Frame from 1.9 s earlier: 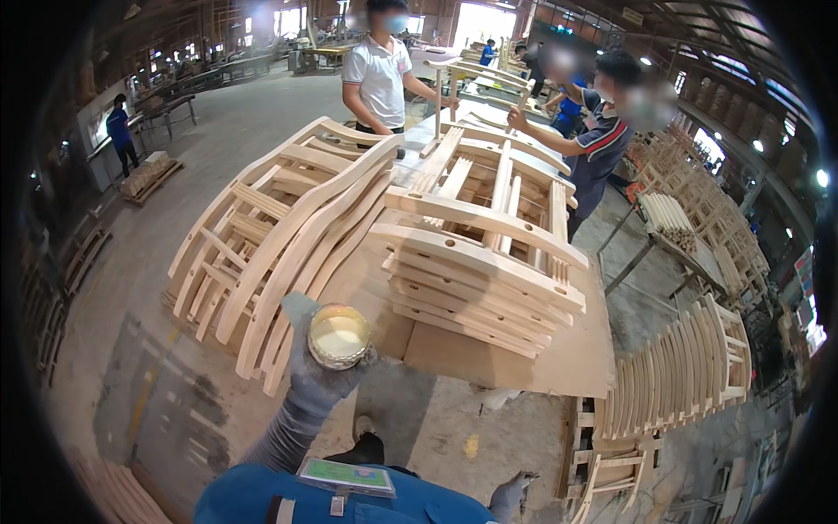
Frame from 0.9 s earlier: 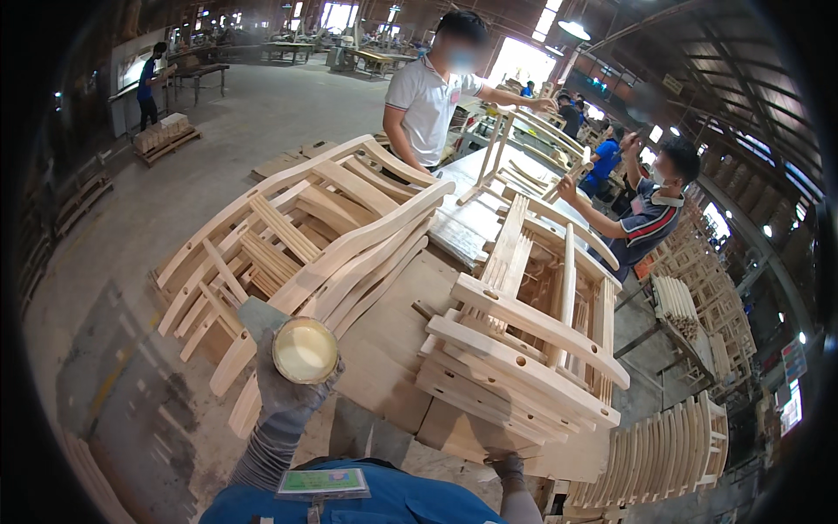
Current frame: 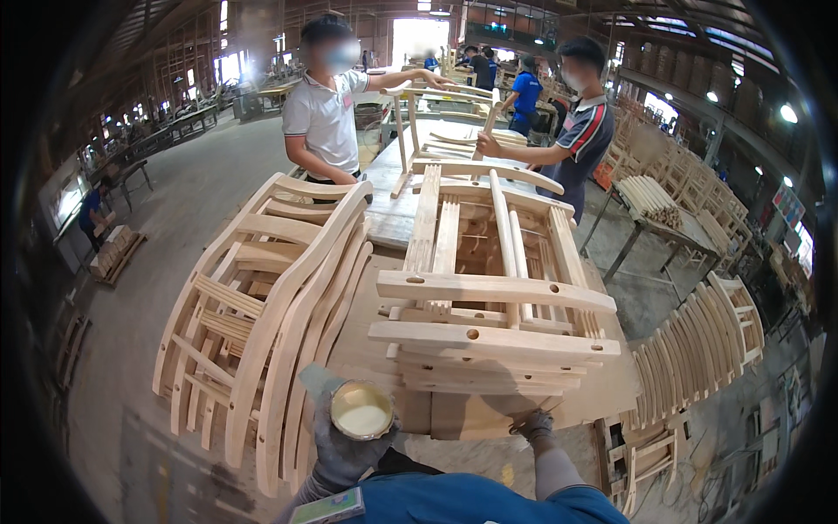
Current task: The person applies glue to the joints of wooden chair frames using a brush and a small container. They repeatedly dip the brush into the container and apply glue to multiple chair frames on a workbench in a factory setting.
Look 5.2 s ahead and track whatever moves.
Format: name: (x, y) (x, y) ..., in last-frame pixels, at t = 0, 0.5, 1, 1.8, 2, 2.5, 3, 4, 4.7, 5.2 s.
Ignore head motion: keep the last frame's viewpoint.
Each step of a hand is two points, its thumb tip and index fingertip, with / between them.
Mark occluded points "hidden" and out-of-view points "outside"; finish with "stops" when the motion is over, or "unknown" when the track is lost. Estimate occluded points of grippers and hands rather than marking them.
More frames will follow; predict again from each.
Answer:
small glue container with flat scraper: (361, 410) (362, 403) (366, 415) (370, 426) (369, 428) (338, 408) (314, 339) (326, 271) (324, 292) (400, 298)
thin wooden glue brush: (526, 422) (534, 419) (531, 418) (532, 418) (537, 418) (543, 418) (652, 327) (561, 227) (595, 205) (539, 261)
short wooden chair front frame: (491, 262) (491, 262) (491, 262) (491, 262) (491, 262) (491, 262) (491, 262) (489, 230) (498, 236) (498, 236)
left hand: (319, 396)/(366, 389) (319, 388)/(370, 385) (325, 398)/(375, 392) (329, 414)/(377, 405) (330, 416)/(379, 408) (305, 399)/(347, 388) (283, 348)/(307, 319) (298, 268)/(320, 253) (291, 288)/(316, 268) (365, 303)/(384, 279)
right hand: (509, 431)/(532, 410) (512, 429)/(517, 422) (510, 427)/(524, 412) (511, 427)/(534, 407) (513, 430)/(537, 407) (520, 426)/(532, 414) (651, 329)/(653, 323) (538, 235)/(550, 219) (601, 205)/(591, 199) (537, 260)/(541, 252)

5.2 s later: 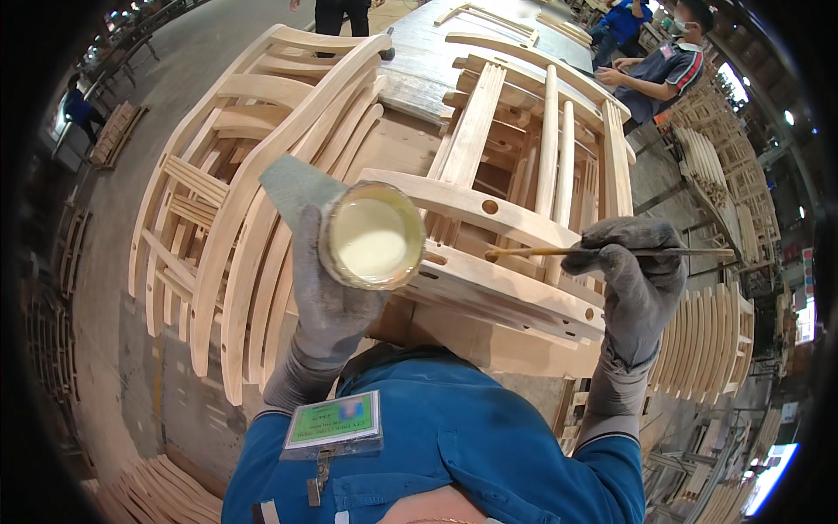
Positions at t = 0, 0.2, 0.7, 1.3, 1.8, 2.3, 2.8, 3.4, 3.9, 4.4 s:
small glue container with flat scraper: (372, 236) (413, 250) (473, 267) (495, 258) (474, 247) (485, 247) (542, 253) (538, 186) (389, 84) (370, 91)
thin wooden glue brush: (609, 252) (586, 278) (576, 264) (663, 321) (643, 313) (650, 312) (669, 302) (616, 187) (631, 102) (621, 93)
left hand: (310, 246)/(354, 198) (353, 216)/(408, 196) (414, 224)/(473, 222) (453, 214)/(513, 225) (447, 216)/(475, 207) (467, 216)/(485, 207) (507, 197)/(553, 214) (495, 132)/(546, 154) (348, 66)/(391, 61) (332, 72)/(374, 66)
right hand: (608, 250)/(617, 238) (555, 288)/(575, 267) (602, 265)/(597, 255) (668, 311)/(661, 313) (621, 311)/(625, 312) (631, 312)/(634, 310) (637, 311)/(655, 292) (648, 182)/(630, 175) (634, 89)/(637, 97) (611, 89)/(615, 94)

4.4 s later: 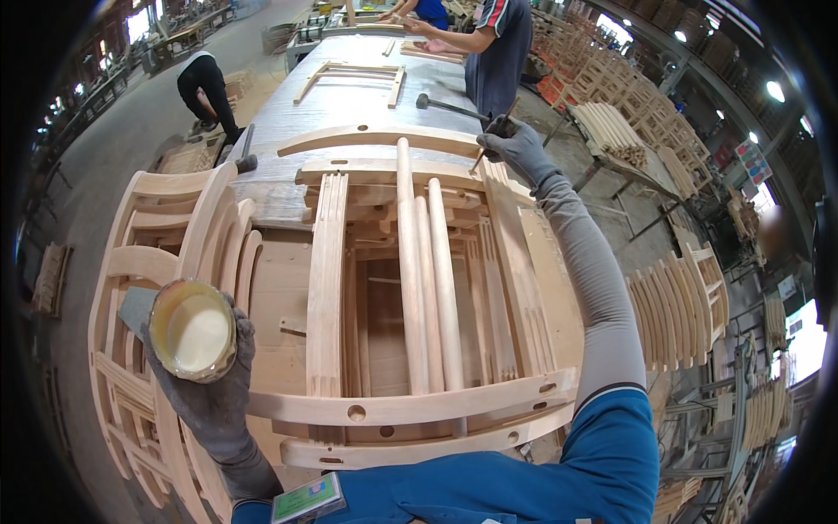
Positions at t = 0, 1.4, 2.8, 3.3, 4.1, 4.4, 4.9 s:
small glue container with flat scraper: (192, 330) (257, 371) (185, 342) (196, 337) (224, 412) (243, 442) (227, 439)
thin wooden glue brush: (494, 135) (334, 295) (374, 121) (350, 117) (285, 397) (315, 363) (410, 445)
left hand: (151, 336)/(184, 294) (197, 356)/(241, 320) (145, 354)/(165, 316) (155, 352)/(175, 313) (170, 400)/(200, 366) (190, 427)/(220, 400) (179, 450)/(201, 410)
right hand: (480, 136)/(486, 139) (375, 267)/(355, 273) (359, 114)/(372, 118) (337, 117)/(349, 117) (278, 413)/(262, 393) (351, 352)/(325, 348) (446, 438)/(440, 428)

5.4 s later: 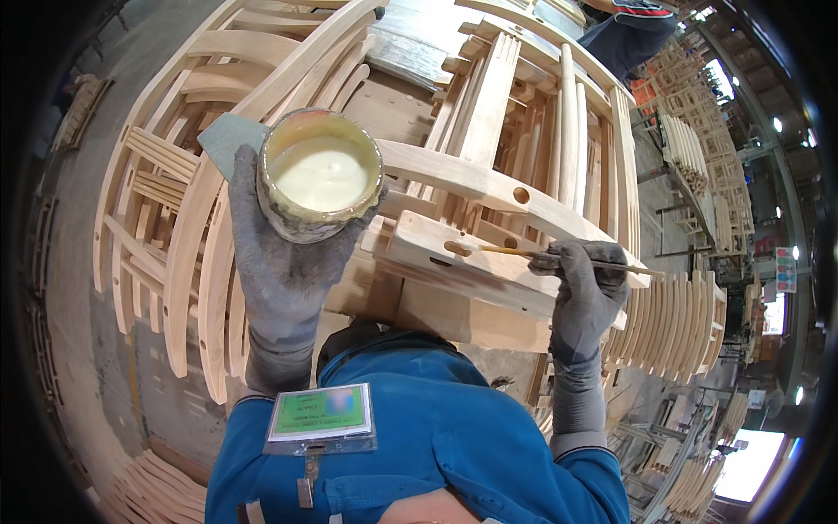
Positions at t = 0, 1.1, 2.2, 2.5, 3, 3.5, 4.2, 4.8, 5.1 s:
small glue container with flat scraper: (321, 174) (303, 175) (362, 223) (324, 261) (248, 284) (232, 306) (312, 436) (410, 502) (403, 495)
thin wooden glue brush: (563, 259) (544, 230) (586, 292) (491, 248) (644, 248) (600, 285) (568, 272) (561, 262) (565, 259)
left hand: (291, 180)/(296, 139) (256, 167)/(287, 135) (279, 206)/(335, 164) (238, 226)/(317, 204) (210, 279)/(240, 236) (188, 315)/(214, 275) (271, 446)/(299, 412) (438, 499)/(408, 485) (435, 494)/(415, 473)
right hand: (564, 252)/(568, 244) (491, 236)/(517, 236) (570, 298)/(603, 279) (460, 273)/(490, 246) (611, 306)/(600, 283) (524, 283)/(545, 277) (525, 277)/(537, 264) (524, 280)/(540, 265) (522, 284)/(543, 267)

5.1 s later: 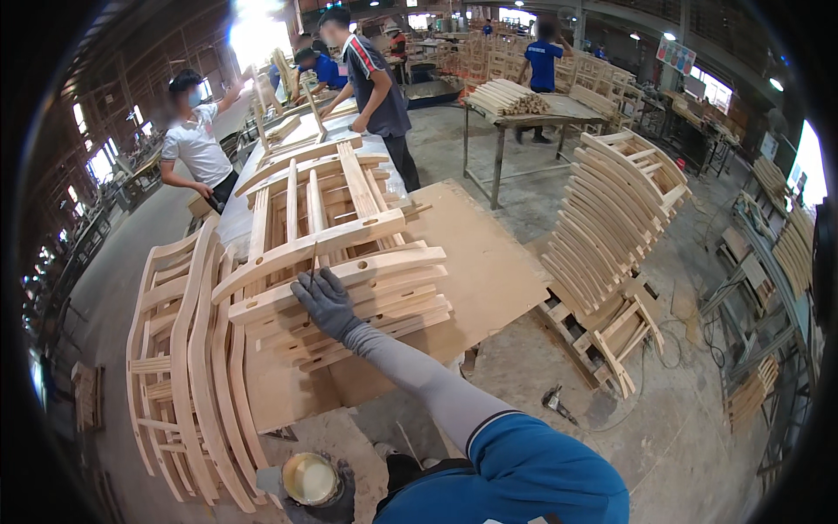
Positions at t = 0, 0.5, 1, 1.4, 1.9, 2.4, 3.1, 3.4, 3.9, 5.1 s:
small glue container with flat scraper: (310, 479) (306, 484) (304, 489) (307, 494) stops
left hand: (346, 477)/(319, 461) (344, 481)/(304, 462) (311, 486)/(306, 472) (338, 485)/(295, 475) (338, 489)/(297, 479) (340, 490)/(299, 479) (341, 488)/(297, 480) (322, 496)/(293, 481) (308, 501)/(297, 483) (343, 489)/(303, 479)

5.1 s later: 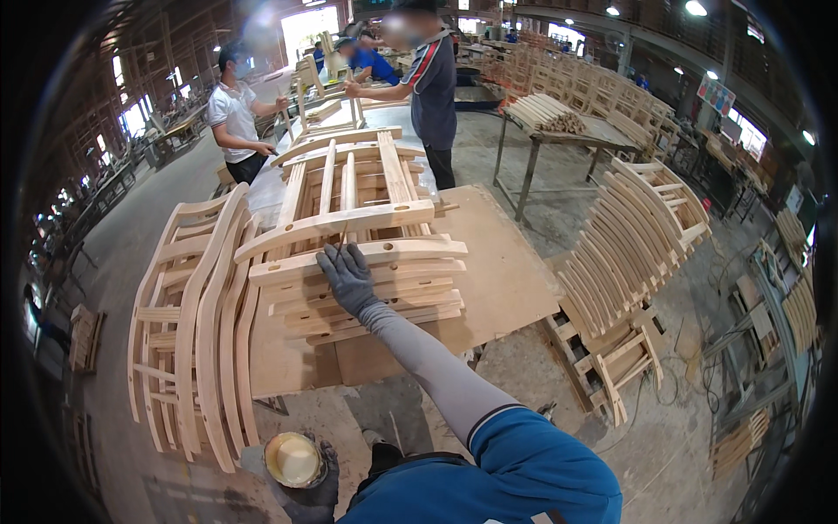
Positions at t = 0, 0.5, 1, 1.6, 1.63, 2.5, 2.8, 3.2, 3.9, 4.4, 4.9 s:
small glue container with flat scraper: (295, 460) (297, 458) (308, 454) (298, 462) (300, 460) (295, 460) (270, 455) (180, 472) (140, 469) (137, 422) (123, 403)
thin wooden glue brush: (340, 242) (345, 241) (352, 241) (355, 237) (356, 237) (358, 239) (363, 236) (254, 354) (240, 367) (217, 336) (116, 401)
long curved wooden chair back frame: (179, 296) (179, 296) (179, 296) (179, 296) (179, 296) (179, 296) (179, 296) (179, 296) (162, 350) (163, 331) (163, 331)
left hand: (331, 456)/(294, 440) (304, 460)/(290, 441) (271, 458)/(295, 431) (269, 466)/(282, 435) (269, 463)/(284, 434) (263, 465)/(282, 439) (243, 465)/(255, 440) (166, 481)/(175, 460) (137, 461)/(140, 455) (120, 419)/(132, 404) (110, 395)/(122, 386)
right hand: (333, 271)/(322, 250) (339, 267)/(323, 247) (334, 263)/(323, 250) (338, 261)/(324, 247) (337, 261)/(324, 247) (333, 266)/(324, 248) (331, 264)/(328, 248) (253, 360)/(245, 341) (225, 367)/(238, 357) (207, 332)/(221, 316) (117, 407)/(116, 397)

